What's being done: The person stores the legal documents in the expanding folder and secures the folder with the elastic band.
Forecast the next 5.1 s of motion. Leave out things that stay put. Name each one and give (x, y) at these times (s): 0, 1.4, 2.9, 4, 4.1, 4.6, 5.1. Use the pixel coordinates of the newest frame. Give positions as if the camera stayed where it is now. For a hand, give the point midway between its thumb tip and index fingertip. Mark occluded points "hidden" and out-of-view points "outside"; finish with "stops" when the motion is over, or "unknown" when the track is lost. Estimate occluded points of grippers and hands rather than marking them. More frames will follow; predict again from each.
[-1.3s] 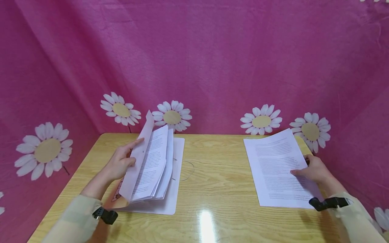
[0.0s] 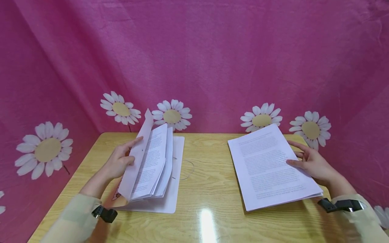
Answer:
stack of printed documents: (270, 168) (210, 157) (190, 159) (181, 161) (180, 162) (178, 165) (178, 166)
right hand: (285, 150) (229, 140) (208, 143) (196, 149) (195, 150) (188, 153) (190, 157)

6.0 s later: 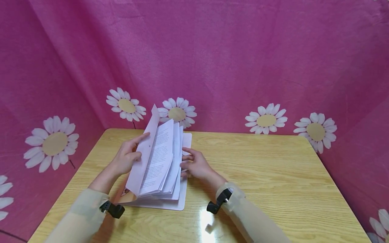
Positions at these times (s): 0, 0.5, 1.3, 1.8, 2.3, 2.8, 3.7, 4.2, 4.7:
peach cartoon expanding folder: (154, 164) (154, 164) (157, 167) (158, 168) (158, 169) (159, 169) (159, 169) stops
thin elastic band: hidden hidden (200, 166) (200, 166) (200, 166) (200, 166) (201, 166) (197, 167) (192, 164)
left hand: (150, 143) (149, 143) (157, 147) (165, 151) (182, 159) (190, 167) (168, 164) stops
right hand: (184, 155) (185, 155) (201, 157) (208, 158) (210, 160) (210, 160) (208, 160) (200, 161) (193, 159)

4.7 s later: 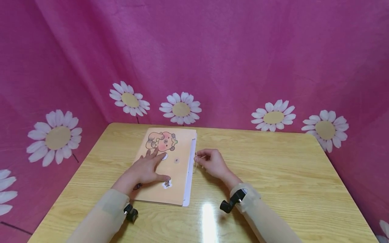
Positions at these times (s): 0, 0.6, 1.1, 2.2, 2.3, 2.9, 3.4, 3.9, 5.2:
thin elastic band: (196, 161) (188, 162) (182, 162) (177, 162) (177, 162) (175, 161) (175, 161) (178, 162) (181, 162)
right hand: (197, 156) (189, 154) (184, 156) (179, 159) (178, 159) (177, 159) (178, 160) (180, 160) (188, 161)

